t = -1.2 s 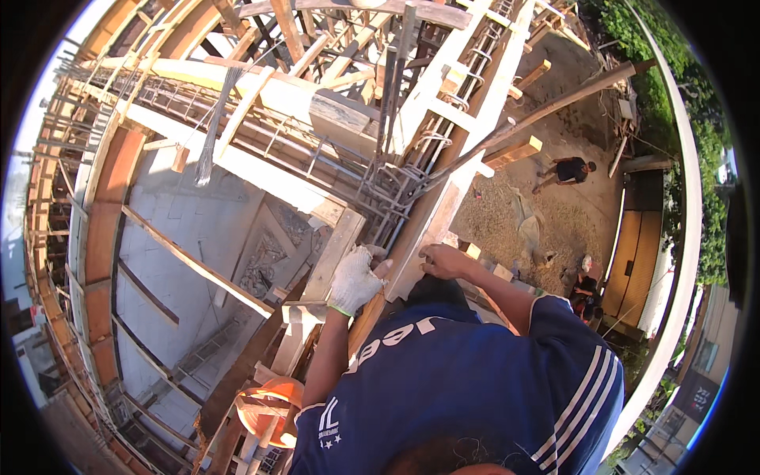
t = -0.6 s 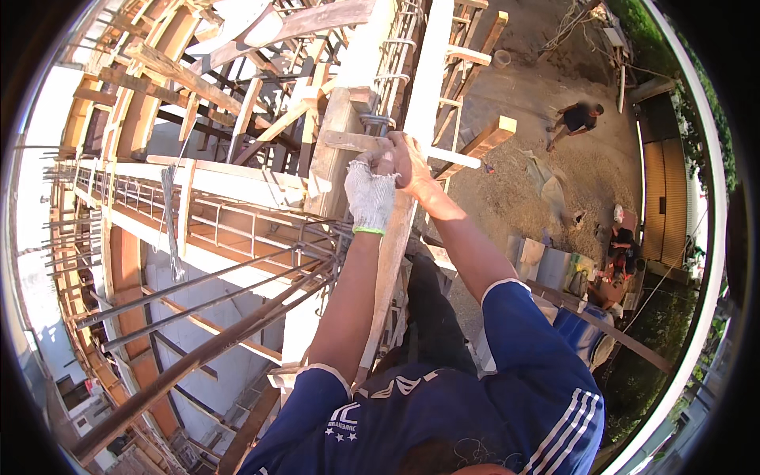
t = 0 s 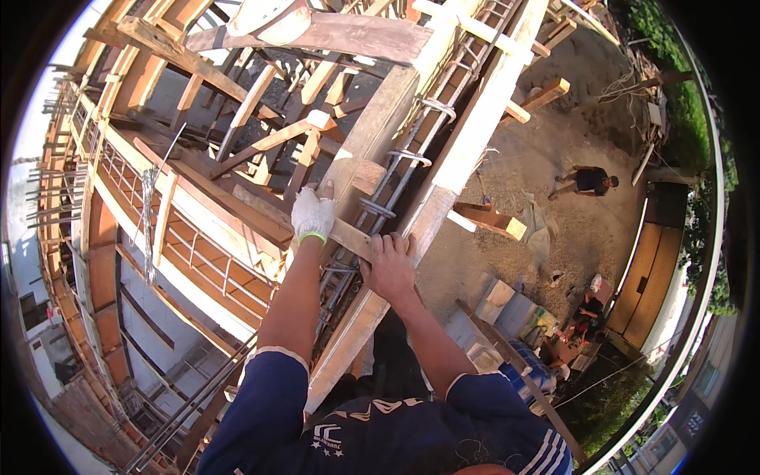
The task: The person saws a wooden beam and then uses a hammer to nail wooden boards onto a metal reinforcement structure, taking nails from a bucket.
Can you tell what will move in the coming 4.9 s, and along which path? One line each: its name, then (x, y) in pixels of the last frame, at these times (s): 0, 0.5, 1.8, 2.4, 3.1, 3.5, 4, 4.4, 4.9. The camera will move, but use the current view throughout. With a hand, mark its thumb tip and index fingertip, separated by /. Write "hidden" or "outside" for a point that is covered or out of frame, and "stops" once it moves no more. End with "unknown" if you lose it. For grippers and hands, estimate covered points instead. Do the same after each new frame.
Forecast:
white plastic bucket: (273, 18) (273, 18) (429, 127) (429, 122) (429, 122) (429, 122) (440, 119) (440, 123) (428, 121)
pincers with black and yellow handles: hidden hidden (382, 91) (382, 91) (434, 81) (435, 101) (432, 109) (437, 106) (437, 117)
right hand: (365, 263)/(378, 236) (370, 95)/(373, 92) (492, 154)/(489, 151) (435, 165)/(421, 107) (472, 140)/(466, 124) (466, 138)/(471, 133) (435, 154)/(438, 140) (447, 155)/(449, 138) (413, 145)/(423, 136)

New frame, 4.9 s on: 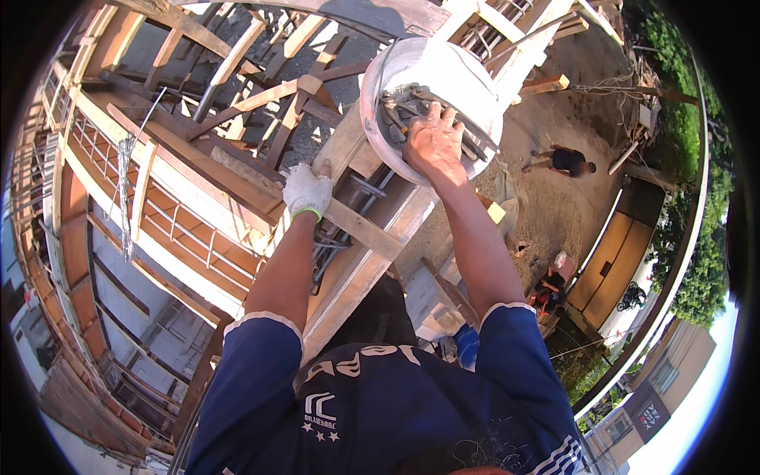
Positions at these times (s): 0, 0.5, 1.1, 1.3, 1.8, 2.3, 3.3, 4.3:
pincers with black and yellow handles: (451, 121) (458, 122) (506, 127) (536, 126) (375, 239) (372, 220) (377, 200) (255, 362)
left hand: (326, 164)/(307, 169) (326, 162)/(307, 167) (326, 161)/(305, 165) (326, 162)/(305, 167) (324, 159)/(303, 161) (380, 259)/(368, 248) (302, 354)/(279, 349) (254, 365)/(251, 356)
right hand: (412, 131)/(422, 121) (434, 126)/(436, 113) (490, 140)/(479, 102) (510, 132)/(502, 98) (362, 225)/(372, 222) (358, 212)/(379, 197) (374, 180)/(399, 157) (275, 336)/(271, 320)

